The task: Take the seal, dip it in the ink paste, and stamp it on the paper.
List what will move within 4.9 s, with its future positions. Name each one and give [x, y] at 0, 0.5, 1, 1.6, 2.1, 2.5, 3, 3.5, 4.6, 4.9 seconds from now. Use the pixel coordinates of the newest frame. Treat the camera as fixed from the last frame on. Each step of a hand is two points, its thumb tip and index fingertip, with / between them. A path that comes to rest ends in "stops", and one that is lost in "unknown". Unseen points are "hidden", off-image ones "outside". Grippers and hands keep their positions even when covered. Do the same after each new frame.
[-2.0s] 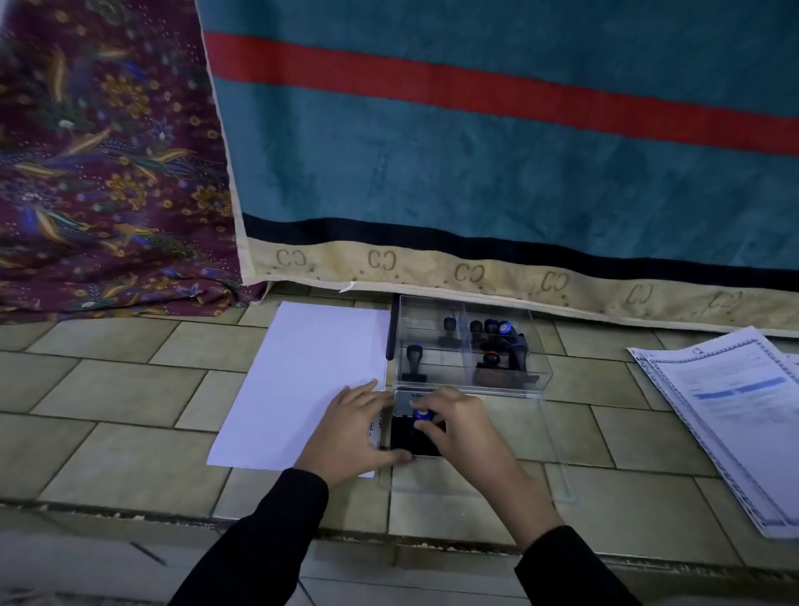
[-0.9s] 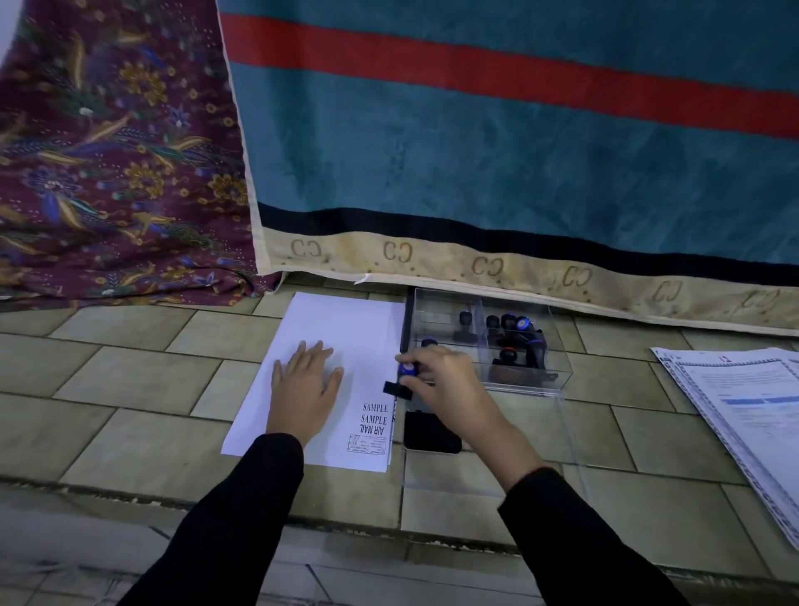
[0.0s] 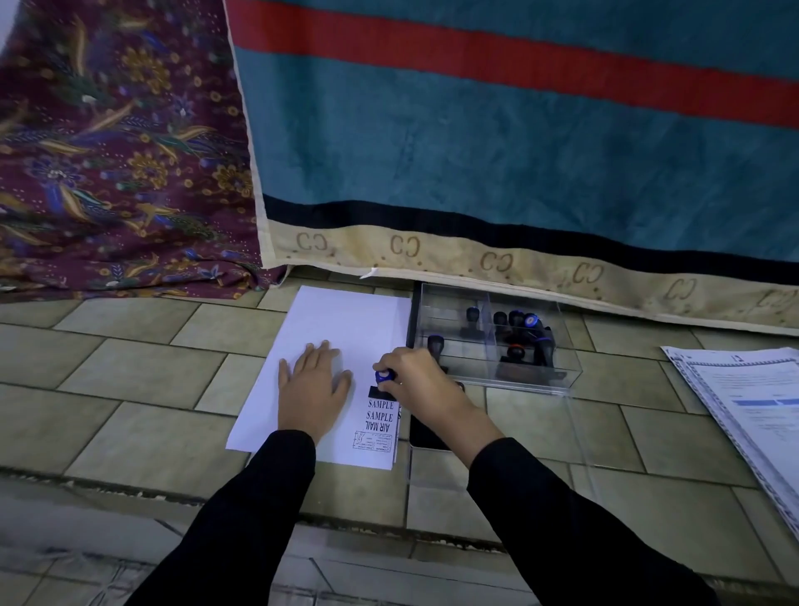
black stamp with dark blue cap: [383, 384] [383, 385] [476, 342] [467, 353] stops
black stamp with light blue cap: [472, 321] [472, 321] [472, 321] [472, 321] [469, 311] [466, 304] [447, 414] [441, 424] [391, 372] [387, 373]
left hand: [343, 368]/[335, 347] [344, 369]/[334, 347] [343, 371]/[333, 347] [344, 370]/[334, 346] [343, 371]/[333, 348] [327, 359]/[324, 336] [395, 382]/[389, 357] [438, 449]/[422, 379] [344, 365]/[332, 342] [344, 365]/[333, 343]
right hand: [384, 376]/[378, 365] [384, 380]/[377, 366] [478, 333]/[476, 321] [485, 311]/[475, 303] [466, 303]/[466, 298] [476, 300]/[469, 293] [444, 411]/[444, 402] [439, 419]/[440, 415] [394, 364]/[384, 351] [389, 365]/[380, 354]

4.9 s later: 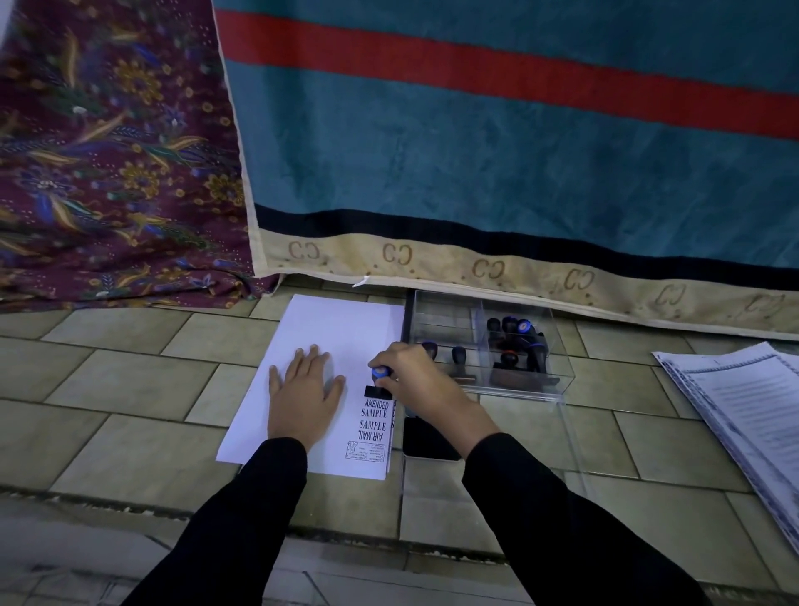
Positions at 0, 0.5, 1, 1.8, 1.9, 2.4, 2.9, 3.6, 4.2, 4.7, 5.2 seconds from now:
black stamp with light blue cap: [380, 381] [378, 384] [423, 327] [450, 346] [451, 346] [446, 352] stops
black stamp with blue labelled cap: [524, 331] [524, 331] [524, 331] [524, 331] [524, 331] [524, 325] [539, 311] [440, 409] [436, 428] [434, 425] [412, 381]
left hand: [337, 374]/[326, 351] [339, 374]/[323, 350] [338, 375]/[324, 352] [337, 375]/[323, 351] [337, 375]/[322, 351] [337, 375]/[323, 351] [336, 376]/[325, 355] [334, 374]/[343, 359] [428, 459]/[415, 389] [427, 457]/[414, 388] [339, 368]/[337, 351]
right hand: [381, 374]/[373, 363] [383, 377]/[376, 372] [426, 326]/[430, 306] [446, 341]/[448, 336] [452, 340]/[451, 337] [525, 322]/[521, 320] [535, 305]/[530, 298] [440, 402]/[433, 387] [430, 425]/[427, 407] [430, 423]/[432, 409] [410, 379]/[405, 354]

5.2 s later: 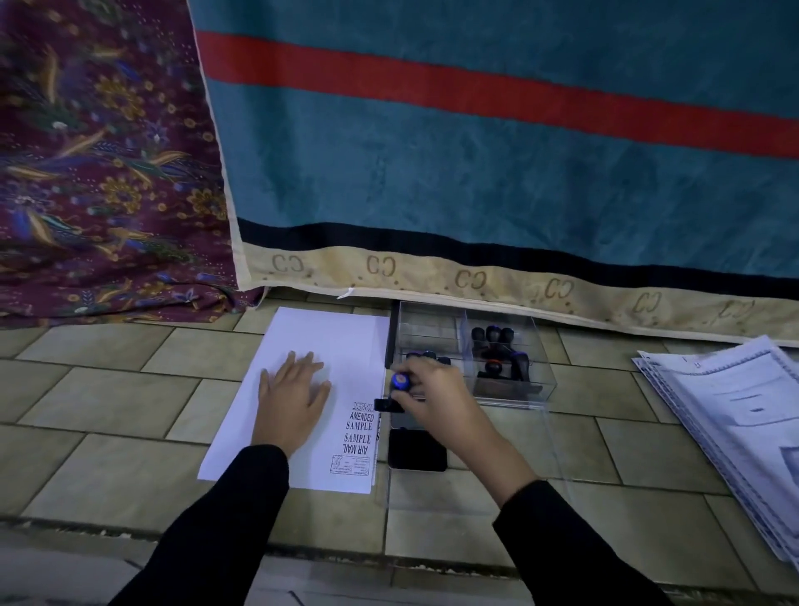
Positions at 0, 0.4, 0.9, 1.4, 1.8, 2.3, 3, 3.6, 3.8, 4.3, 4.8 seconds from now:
black stamp with blue labelled cap: [396, 392] [366, 382] [365, 387] [364, 388] [412, 311] [422, 329] [415, 334] stops
black stamp with small purple cap: [478, 337] [478, 337] [478, 337] [478, 337] [478, 337] [478, 337] [479, 332] [483, 316] [472, 316] [426, 423] [422, 435]
left hand: [324, 381]/[322, 363] [324, 383]/[321, 365] [325, 384]/[321, 365] [325, 385]/[320, 365] [324, 384]/[321, 366] [324, 384]/[321, 364] [324, 385]/[321, 365] [315, 381]/[318, 363] [312, 378]/[316, 365] [365, 404]/[360, 379] [409, 470]/[397, 396]
right hand: [394, 390]/[389, 366] [364, 375]/[361, 358] [366, 382]/[364, 376] [370, 381]/[367, 380] [407, 315]/[415, 299] [424, 325]/[423, 318] [481, 329]/[478, 329] [485, 315]/[485, 302] [473, 317]/[474, 295] [426, 423]/[414, 405] [412, 438]/[412, 415]

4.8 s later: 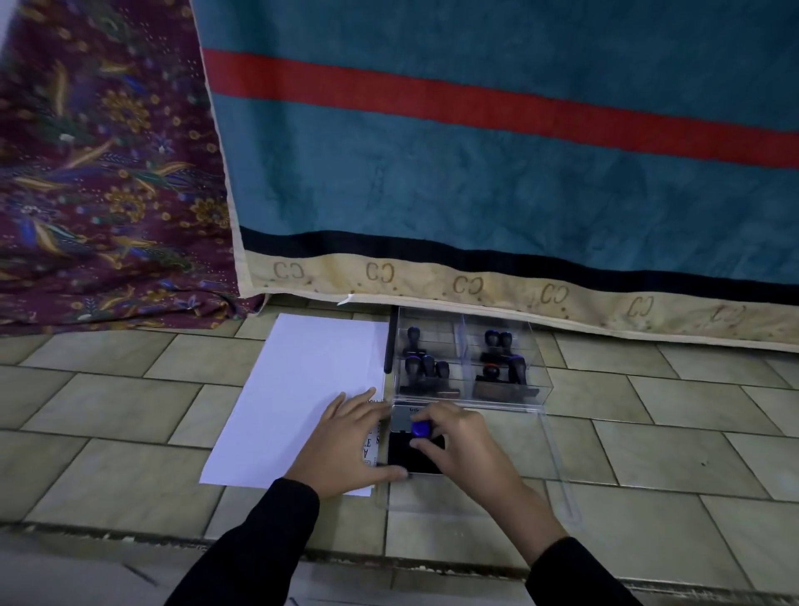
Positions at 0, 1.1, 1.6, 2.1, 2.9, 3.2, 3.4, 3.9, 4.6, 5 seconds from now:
black stamp with small purple cap: [421, 437] [409, 436] [346, 466] [343, 470] [421, 349] [447, 315] [437, 332] [440, 335] stops
left hand: [409, 472]/[396, 400] [308, 392]/[302, 371] [307, 392]/[302, 369] [307, 393]/[302, 371] [307, 393]/[303, 372] [308, 393]/[303, 372] [308, 393]/[303, 371] [308, 392]/[304, 371] [308, 392]/[304, 371] [290, 384]/[298, 367]
right hand: [411, 440]/[411, 417] [403, 442]/[402, 420] [343, 467]/[339, 443] [340, 465]/[343, 458] [418, 347]/[426, 326] [448, 310]/[452, 299] [439, 328]/[438, 321] [454, 332]/[445, 334] [496, 334]/[494, 335] [488, 331]/[490, 327]

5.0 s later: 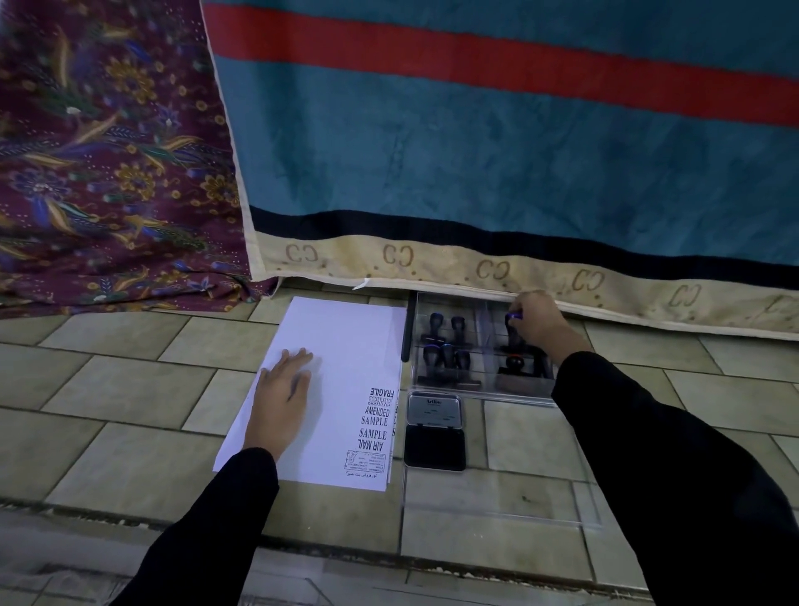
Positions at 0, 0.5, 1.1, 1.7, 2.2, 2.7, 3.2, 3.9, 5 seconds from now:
black stamp with large purple cap: [513, 326] [498, 320] [435, 436] [435, 444] [392, 368] [385, 367] [383, 375] [392, 355] [448, 322]
left hand: [304, 372]/[312, 354] [290, 368]/[306, 350] [426, 470]/[413, 392] [422, 465]/[413, 393] [325, 382]/[318, 360] stops
right hand: [513, 319]/[515, 315] [500, 316]/[506, 298] [429, 434]/[427, 410] [427, 444]/[428, 421] [387, 367]/[390, 344] [381, 365]/[382, 346] [382, 374]/[381, 358] [389, 354]/[393, 336] [500, 301]/[492, 301]

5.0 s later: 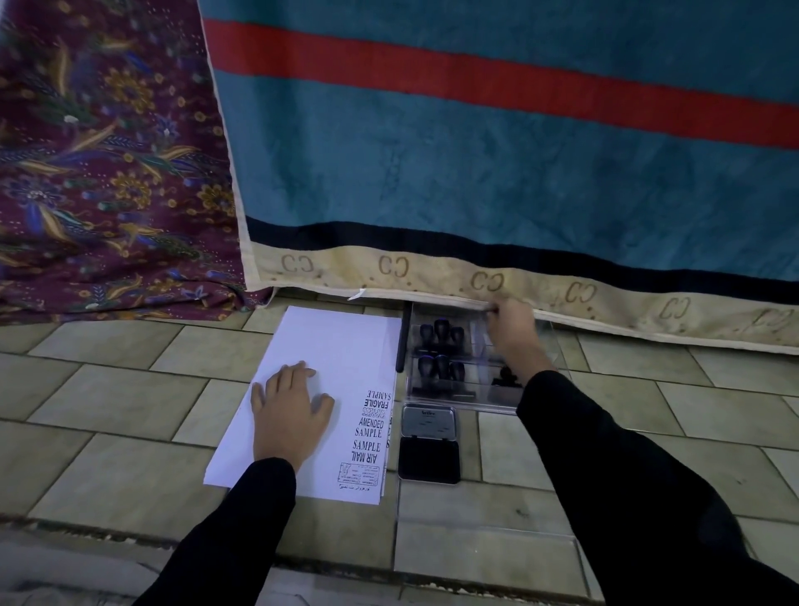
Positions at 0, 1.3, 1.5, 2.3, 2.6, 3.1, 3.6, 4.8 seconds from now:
black stamp with pale blue cap: hidden [500, 332] [446, 400] [432, 449] [433, 451] [409, 383] [384, 370] [375, 381]
left hand: [319, 396]/[312, 374] [311, 375]/[317, 358] [395, 428]/[388, 387] [425, 480]/[406, 403] [425, 482]/[408, 405] [329, 393]/[320, 364] [329, 394]/[321, 366] [332, 396]/[321, 372]
right hand: [494, 313]/[487, 312] [503, 327]/[505, 314] [446, 398]/[445, 376] [427, 447]/[426, 428] [431, 450]/[431, 436] [410, 382]/[409, 365] [380, 367]/[379, 351] [386, 374]/[382, 372]

